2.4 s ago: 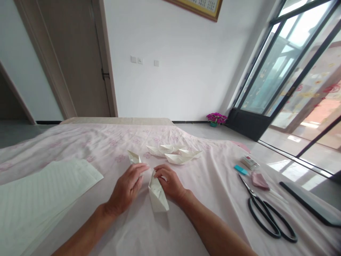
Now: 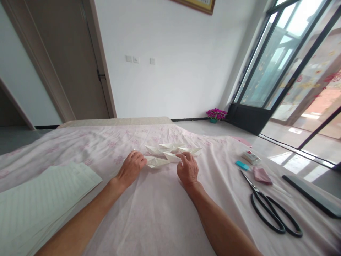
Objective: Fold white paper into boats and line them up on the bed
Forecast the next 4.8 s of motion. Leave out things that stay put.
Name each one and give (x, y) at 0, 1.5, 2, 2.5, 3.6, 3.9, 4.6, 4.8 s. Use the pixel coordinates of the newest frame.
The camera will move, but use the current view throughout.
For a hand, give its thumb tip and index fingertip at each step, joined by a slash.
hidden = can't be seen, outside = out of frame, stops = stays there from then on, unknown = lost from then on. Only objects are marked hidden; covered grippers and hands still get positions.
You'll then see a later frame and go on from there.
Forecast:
white paper boat: (157, 163) (154, 164) (158, 179) (158, 158) (154, 158) (155, 157) (151, 157) (151, 157)
left hand: (142, 163)/(145, 164) (151, 173)/(150, 176) (145, 167)/(154, 166) (144, 162)/(147, 163) (144, 158)/(147, 159) (145, 157)/(147, 159) (127, 164)/(127, 159) (124, 170)/(121, 165)
right hand: (183, 163)/(177, 155) (160, 176)/(154, 170) (161, 176)/(160, 179) (177, 163)/(171, 158) (181, 162)/(173, 158) (180, 162)/(172, 159) (178, 164)/(169, 161) (171, 170)/(160, 168)

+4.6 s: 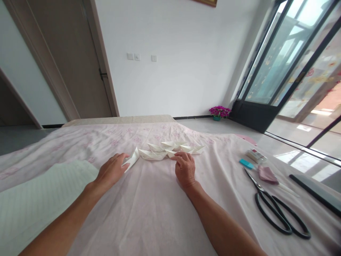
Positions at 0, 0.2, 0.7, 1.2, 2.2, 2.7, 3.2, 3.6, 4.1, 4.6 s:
white paper boat: (131, 160) (129, 162) (128, 173) (135, 191) (180, 179) (204, 162) (205, 159) (203, 158) stops
left hand: (128, 162)/(129, 157) (126, 168)/(123, 163) (120, 184)/(122, 185) (125, 201)/(128, 203) (128, 208)/(134, 193) (132, 211)/(140, 204) (135, 213)/(141, 208) stops
right hand: (180, 162)/(171, 159) (173, 169)/(162, 166) (160, 172)/(153, 164) (162, 186)/(154, 177) (198, 178)/(196, 180) (223, 163)/(220, 164) (222, 160)/(218, 159) (221, 157)/(217, 156) stops

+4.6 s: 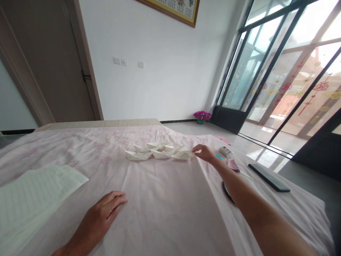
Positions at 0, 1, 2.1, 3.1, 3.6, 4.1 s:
white paper boat: (182, 155) (182, 155) (183, 156) (170, 208) (157, 178) (183, 158)
left hand: (120, 205)/(126, 202) (121, 205)/(126, 202) (122, 205)/(126, 202) (154, 196)/(156, 197) (143, 185)/(145, 190) (128, 196)/(136, 195)
right hand: (198, 154)/(193, 152) (197, 153)/(193, 151) (198, 154)/(194, 154) (159, 186)/(159, 186) (165, 178)/(163, 177) (193, 158)/(192, 160)

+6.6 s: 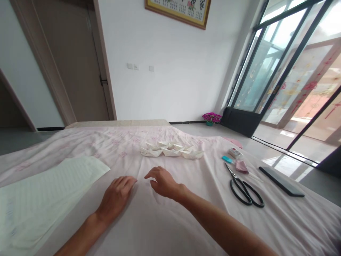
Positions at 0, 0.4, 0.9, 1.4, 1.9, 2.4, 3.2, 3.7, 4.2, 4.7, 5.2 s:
lined paper sheet with blue writing: (45, 192) (45, 192) (45, 192) (45, 192) (45, 192) (45, 192) (45, 192) (45, 185) (16, 199) outside outside
white paper sheet: hidden hidden hidden hidden hidden hidden hidden hidden (76, 177) (47, 191) (48, 192)
left hand: (129, 186)/(136, 182) (89, 190)/(95, 180) (119, 181)/(125, 178) (120, 182)/(125, 180) (120, 182)/(126, 180) (120, 182)/(126, 180) (88, 180)/(82, 174) (66, 190)/(67, 187) (47, 195)/(51, 193) (88, 184)/(82, 184) (92, 179)/(86, 180)
right hand: (154, 181)/(145, 179) (150, 180)/(145, 178) (158, 153)/(156, 150) (158, 154)/(158, 154) (158, 153)/(158, 154) (158, 154)/(158, 154) (135, 191)/(133, 187) (135, 188)/(132, 186) stops

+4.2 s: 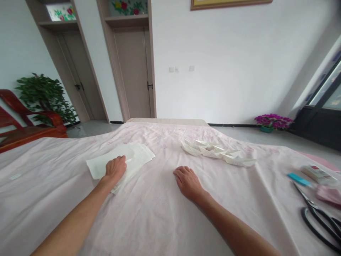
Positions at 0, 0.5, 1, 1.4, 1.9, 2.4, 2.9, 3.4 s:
lined paper sheet with blue writing: (108, 161) (85, 167) stops
white paper sheet: (136, 156) (122, 160) (122, 161) (123, 160) (122, 161) (167, 170) stops
left hand: (123, 162)/(124, 162) (143, 163)/(139, 162) (144, 160)/(140, 160) (143, 160)/(140, 161) (141, 159)/(142, 161) (159, 183)/(163, 185) (150, 187)/(161, 178) (151, 187)/(163, 178)
right hand: (176, 176)/(173, 175) (177, 176)/(173, 175) (177, 176)/(174, 175) (177, 175)/(174, 175) (179, 175)/(175, 175) (183, 171)/(185, 155) (181, 176)/(179, 174) (182, 175)/(180, 172)

